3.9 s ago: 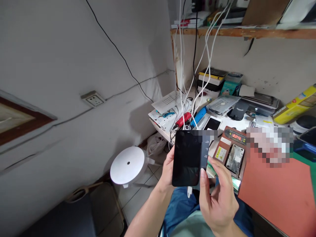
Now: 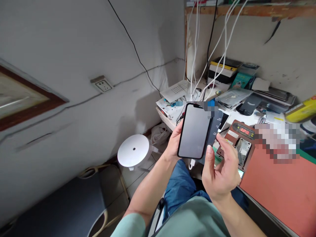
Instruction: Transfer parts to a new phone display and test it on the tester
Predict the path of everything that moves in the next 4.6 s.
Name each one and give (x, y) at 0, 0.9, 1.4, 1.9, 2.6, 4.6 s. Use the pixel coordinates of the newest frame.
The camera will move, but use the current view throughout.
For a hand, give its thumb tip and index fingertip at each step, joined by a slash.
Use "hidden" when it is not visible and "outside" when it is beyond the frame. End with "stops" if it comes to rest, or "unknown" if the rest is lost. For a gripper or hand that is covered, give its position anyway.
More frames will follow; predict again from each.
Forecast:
phone display panel: (194, 131) (192, 136) (192, 141) (193, 141) stops
dark display tester box: (210, 135) (210, 141) (209, 146) (210, 144) (213, 144) (213, 145)
left hand: (192, 129)/(191, 118) (189, 132)/(190, 123) (191, 136)/(191, 127) (190, 136)/(190, 127) (192, 135)/(194, 128) (192, 137)/(190, 128)
right hand: (208, 149)/(221, 139) (207, 154)/(219, 145) (206, 158)/(220, 151) (206, 158)/(221, 151) (208, 158)/(224, 152) (210, 159)/(227, 152)

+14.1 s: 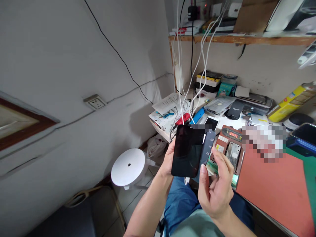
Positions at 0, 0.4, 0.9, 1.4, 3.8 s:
phone display panel: (188, 151) (187, 150) (186, 151) (187, 150) (181, 150)
right hand: (203, 168)/(218, 155) (202, 167)/(218, 157) (201, 168)/(217, 159) (201, 168)/(216, 159) (203, 160)/(219, 145)

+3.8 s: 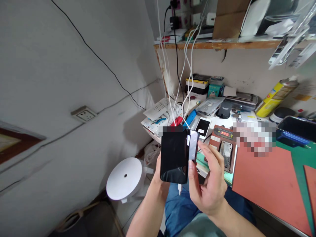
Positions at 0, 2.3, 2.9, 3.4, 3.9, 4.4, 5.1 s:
phone display panel: (174, 155) (177, 153) (179, 154) (188, 151) (192, 144) (180, 143) (177, 137)
dark display tester box: (191, 154) (192, 147) (189, 147) (183, 156) (177, 156) (171, 154) (174, 153)
left hand: (170, 148)/(172, 143) (178, 148)/(173, 143) (179, 148)/(174, 139) (176, 146)/(166, 136) (163, 141)/(180, 138) (156, 140)/(171, 133) (160, 142)/(168, 136)
right hand: (193, 164)/(204, 147) (175, 184)/(186, 165) (180, 180)/(184, 162) (199, 174)/(199, 159) (199, 161)/(202, 153) (192, 154)/(196, 149) (173, 148)/(170, 152)

